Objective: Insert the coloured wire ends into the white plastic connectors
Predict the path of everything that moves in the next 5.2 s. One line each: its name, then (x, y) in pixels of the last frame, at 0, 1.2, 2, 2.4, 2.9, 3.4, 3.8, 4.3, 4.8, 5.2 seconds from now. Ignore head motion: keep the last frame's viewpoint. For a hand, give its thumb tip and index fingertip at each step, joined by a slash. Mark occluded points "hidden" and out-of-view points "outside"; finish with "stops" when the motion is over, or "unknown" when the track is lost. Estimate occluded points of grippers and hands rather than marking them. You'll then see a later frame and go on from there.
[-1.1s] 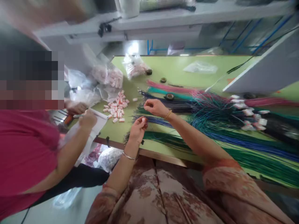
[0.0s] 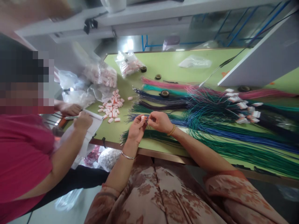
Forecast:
white plastic connector: (143, 118) (146, 117) (143, 114) (143, 114) (144, 115) (145, 115) (146, 114) stops
dark green wire: (148, 118) (149, 118) (149, 123) (149, 124) (150, 124) hidden hidden hidden hidden hidden
black wire: hidden hidden hidden (156, 97) (142, 96) (144, 104) (151, 114) stops
left hand: (146, 119)/(143, 116) (149, 117)/(145, 116) (145, 114)/(143, 114) (145, 114)/(143, 114) (146, 114)/(144, 114) (147, 115)/(144, 113) (149, 115)/(146, 112) (150, 115)/(148, 113) stops
right hand: (149, 121)/(150, 122) (148, 121)/(150, 122) (156, 100)/(155, 101) (157, 98)/(156, 98) (143, 97)/(143, 98) (146, 104)/(146, 106) (152, 115)/(153, 117) (154, 117)/(154, 119) stops

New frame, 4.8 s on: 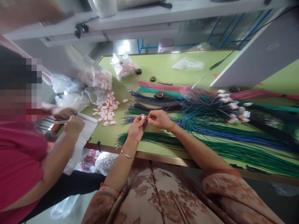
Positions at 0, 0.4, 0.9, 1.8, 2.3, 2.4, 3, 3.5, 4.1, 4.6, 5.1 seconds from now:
white plastic connector: (143, 117) (143, 117) (143, 117) (143, 116) (144, 117) (144, 116) (139, 112) (140, 113) (140, 112) (142, 112) (142, 112)
dark blue wire: hidden hidden hidden hidden hidden hidden hidden (150, 92) (133, 96) (146, 111) (147, 112)
left hand: (145, 118)/(143, 116) (146, 118)/(143, 116) (147, 118)/(143, 116) (147, 116)/(143, 115) (149, 115)/(144, 116) (149, 115)/(144, 115) (141, 112)/(138, 111) (142, 113)/(140, 111) (142, 113)/(139, 111) (144, 112)/(141, 111) (145, 112)/(142, 110)
right hand: (148, 120)/(149, 121) (148, 120)/(149, 122) (148, 120)/(149, 121) (148, 119)/(147, 120) (147, 119)/(149, 121) (148, 119)/(149, 121) (151, 98)/(151, 98) (152, 96)/(151, 96) (134, 97)/(134, 97) (147, 111)/(149, 113) (147, 113)/(149, 115)

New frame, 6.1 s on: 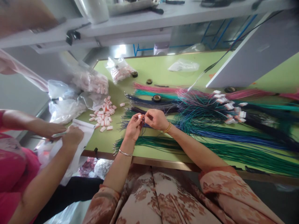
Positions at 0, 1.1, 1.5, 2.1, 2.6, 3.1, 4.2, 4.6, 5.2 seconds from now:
teal wire: hidden hidden hidden hidden hidden hidden (153, 89) (153, 86) (134, 96)
right hand: (145, 118)/(147, 119) (146, 117)/(146, 119) (145, 118)/(147, 120) (144, 118)/(146, 120) (144, 117)/(144, 119) (144, 114)/(144, 115) (154, 90)/(153, 91) (154, 86)/(155, 88) (135, 98)/(136, 98)

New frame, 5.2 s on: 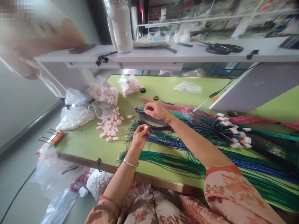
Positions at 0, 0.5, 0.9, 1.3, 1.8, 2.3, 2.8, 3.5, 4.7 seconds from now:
teal wire: (144, 110) (154, 127) (155, 127) (154, 129) (153, 130) (157, 133) (157, 132) (157, 133) hidden
pink wire: hidden hidden hidden hidden hidden hidden (161, 103) (155, 97) (155, 127)
left hand: (148, 128)/(146, 126) (152, 129)/(150, 127) (153, 130)/(151, 127) (154, 131)/(151, 129) (154, 131)/(151, 129) stops
right hand: (145, 112)/(146, 113) (155, 128)/(156, 129) (155, 129)/(156, 130) (155, 130)/(155, 132) (154, 131)/(155, 133) (155, 114)/(154, 115) (162, 105)/(161, 106) (156, 98)/(156, 99) (155, 129)/(156, 130)

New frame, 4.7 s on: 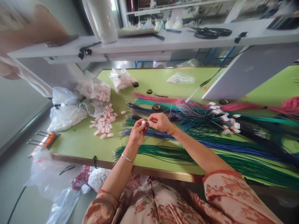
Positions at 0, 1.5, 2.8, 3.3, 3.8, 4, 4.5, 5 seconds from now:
white plastic connector: (143, 123) (144, 125) (213, 108) hidden hidden hidden hidden hidden
white plastic connector: hidden hidden hidden hidden hidden hidden (111, 138) (123, 147)
left hand: (146, 123)/(143, 120) (148, 125)/(144, 124) (134, 120)/(139, 117) (135, 120)/(138, 119) unknown
right hand: (149, 123)/(150, 124) (147, 125)/(147, 126) (209, 111)/(213, 107) (195, 117)/(192, 115) (135, 148)/(136, 147) (131, 149)/(132, 147) (136, 147)/(137, 146) (135, 146)/(136, 145)

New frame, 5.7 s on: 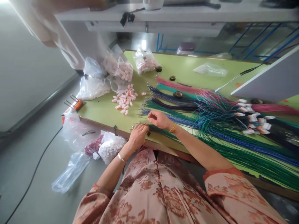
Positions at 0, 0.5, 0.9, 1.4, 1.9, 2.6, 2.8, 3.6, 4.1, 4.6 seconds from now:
white plastic connector: (139, 120) (138, 120) (144, 119) (146, 119) (147, 122) (144, 121) (144, 121) (146, 118) (148, 115) (150, 116)
green wire: (147, 116) (144, 120) (149, 121) (150, 121) (151, 122) (151, 125) (151, 125) hidden hidden hidden
blue wire: hidden hidden hidden hidden hidden (156, 111) (157, 107) (148, 109) (153, 117) (153, 118)
left hand: (145, 133)/(150, 131) (139, 120)/(137, 118) (144, 120)/(143, 117) (149, 120)/(146, 119) (150, 122)/(147, 121) (146, 120)/(145, 120) (146, 120)/(144, 120) (148, 118)/(146, 117) (151, 117)/(149, 114) (151, 117)/(150, 115)
right hand: (148, 120)/(149, 120) (146, 122)/(147, 122) (150, 124)/(151, 126) (150, 124)/(152, 127) (152, 123)/(152, 125) (158, 111)/(157, 112) (158, 110)/(158, 111) (149, 111)/(150, 112) (155, 120)/(156, 121) (155, 120)/(156, 122)

